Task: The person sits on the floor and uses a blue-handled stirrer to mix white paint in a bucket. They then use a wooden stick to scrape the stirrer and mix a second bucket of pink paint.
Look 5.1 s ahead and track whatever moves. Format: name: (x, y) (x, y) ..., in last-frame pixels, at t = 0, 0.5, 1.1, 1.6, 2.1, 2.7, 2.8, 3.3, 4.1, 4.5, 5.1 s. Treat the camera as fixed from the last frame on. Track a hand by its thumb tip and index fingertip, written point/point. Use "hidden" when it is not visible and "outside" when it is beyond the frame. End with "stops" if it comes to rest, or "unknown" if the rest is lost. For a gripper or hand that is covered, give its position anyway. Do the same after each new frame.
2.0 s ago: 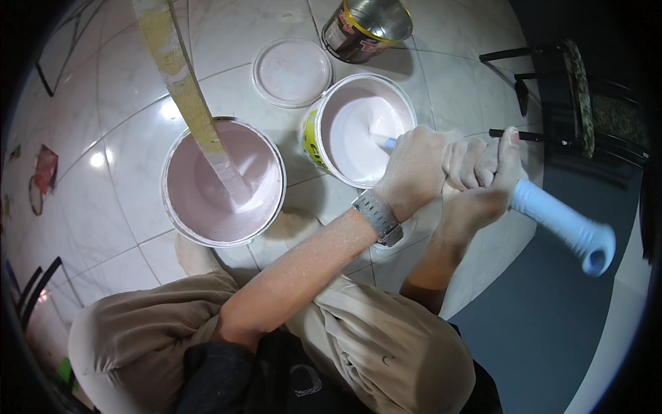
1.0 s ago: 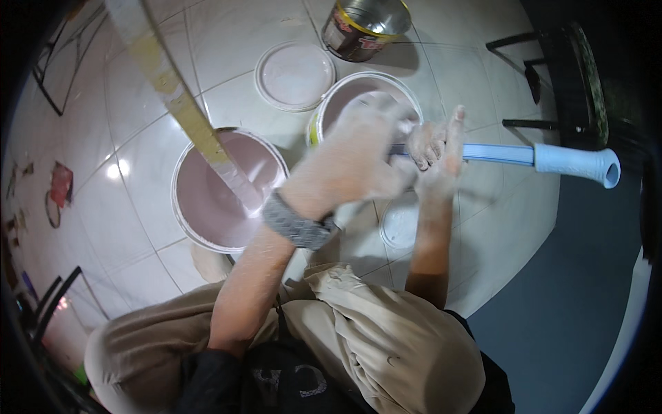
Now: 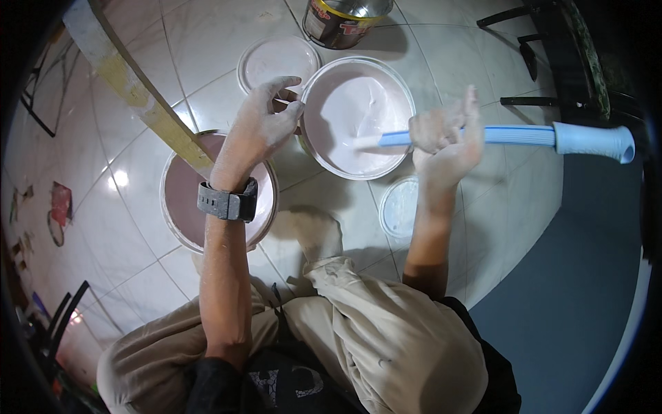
blue-handled stirrer: (491, 135) (494, 145) (499, 148) (497, 118) (488, 103) (480, 97) (489, 115) (481, 115) (451, 83) (486, 129) (505, 150)
right hand: (482, 95)/(461, 138) (438, 96)/(441, 147) (447, 98)/(444, 141) (451, 59)/(445, 100) (442, 42)/(436, 95) (430, 47)/(427, 91) (449, 63)/(443, 100) (434, 59)/(431, 102) (383, 69)/(397, 108) (437, 76)/(437, 116) (513, 113)/(491, 145)

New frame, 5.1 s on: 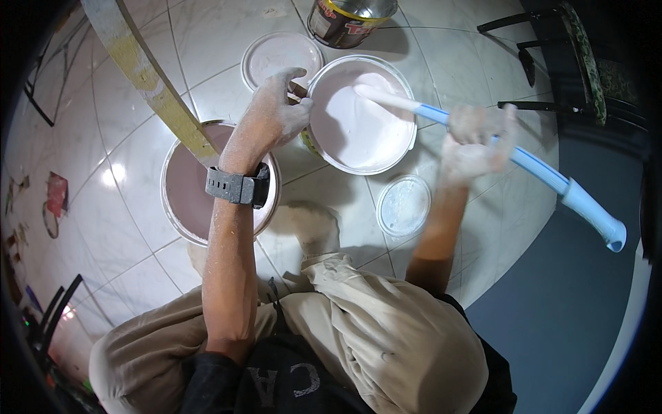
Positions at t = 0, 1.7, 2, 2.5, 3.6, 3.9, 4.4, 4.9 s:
blue-handled stirrer: (502, 147) (504, 143) (496, 119) (491, 119) (488, 129) (497, 134) (499, 138) (550, 150)
right hand: (510, 112)/(488, 142) (520, 105)/(496, 140) (449, 85)/(453, 127) (438, 83)/(441, 124) (436, 87)/(437, 128) (506, 95)/(488, 135) (495, 93)/(487, 137) unknown

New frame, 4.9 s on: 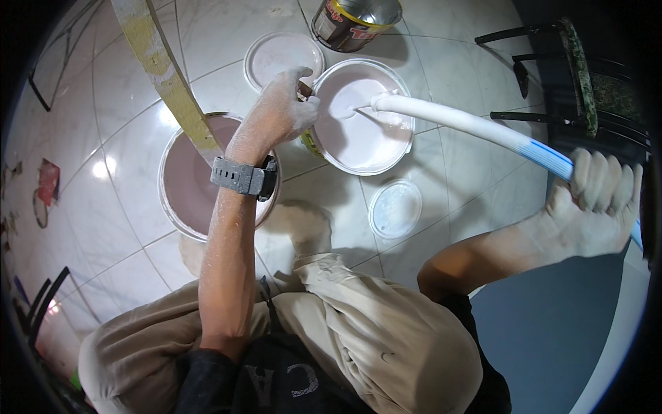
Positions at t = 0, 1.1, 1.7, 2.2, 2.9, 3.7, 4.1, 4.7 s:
blue-handled stirrer: (543, 156) (489, 107) (496, 125) (513, 125) (493, 121) (490, 103) (489, 119) (490, 121)
right hand: (635, 176)/(614, 218) (436, 71)/(439, 111) (458, 78)/(460, 119) (508, 84)/(496, 125) (455, 78)/(453, 114) (455, 70)/(459, 111) (446, 79)/(444, 119) (448, 82)/(449, 122)

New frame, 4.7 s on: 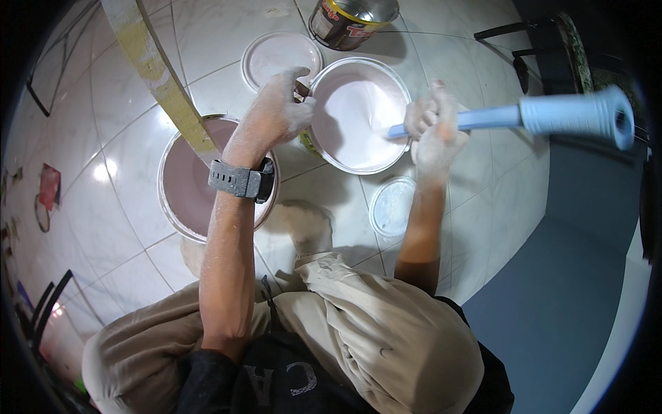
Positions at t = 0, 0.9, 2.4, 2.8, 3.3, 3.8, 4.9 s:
blue-handled stirrer: (489, 118) (504, 121) (487, 101) (485, 113) (486, 124) (497, 141) (527, 142)
right hand: (446, 80)/(447, 120) (505, 81)/(492, 118) (448, 67)/(450, 110) (437, 79)/(445, 118) (441, 84)/(439, 122) (459, 89)/(451, 126) (621, 137)/(603, 187)

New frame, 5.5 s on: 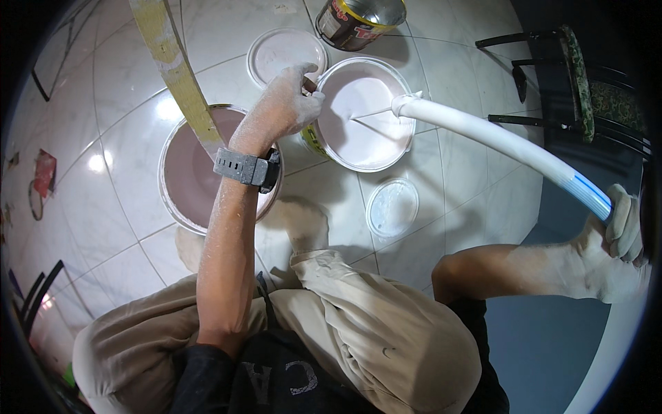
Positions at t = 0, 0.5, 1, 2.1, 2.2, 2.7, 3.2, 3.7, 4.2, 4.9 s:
blue-handled stirrer: (559, 174) (523, 149) (478, 97) (481, 105) (485, 114) (488, 112) (491, 122) (486, 127) (481, 144) (487, 129)

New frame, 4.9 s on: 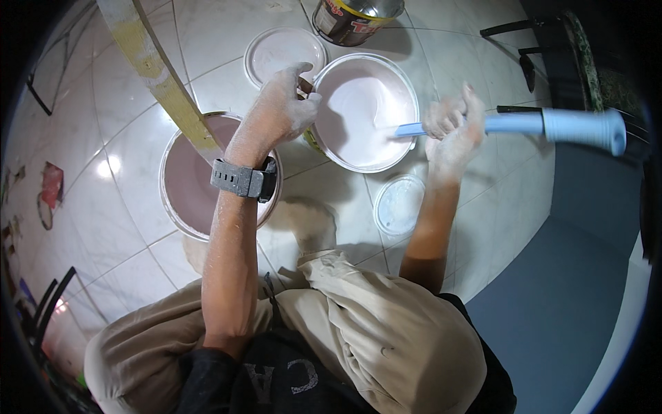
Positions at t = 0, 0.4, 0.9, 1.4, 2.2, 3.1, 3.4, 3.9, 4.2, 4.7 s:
blue-handled stirrer: (493, 122) (496, 138) (507, 129) (512, 130) (480, 112) (491, 124) (474, 138) (478, 144) (492, 117) (487, 118)
right hand: (470, 86)/(464, 120) (490, 96)/(476, 127) (477, 80)/(468, 114) (500, 80)/(480, 116) (420, 72)/(424, 111) (461, 71)/(451, 108) (425, 81)/(425, 131) (423, 92)/(420, 137) (456, 67)/(447, 103) (466, 72)/(453, 106)

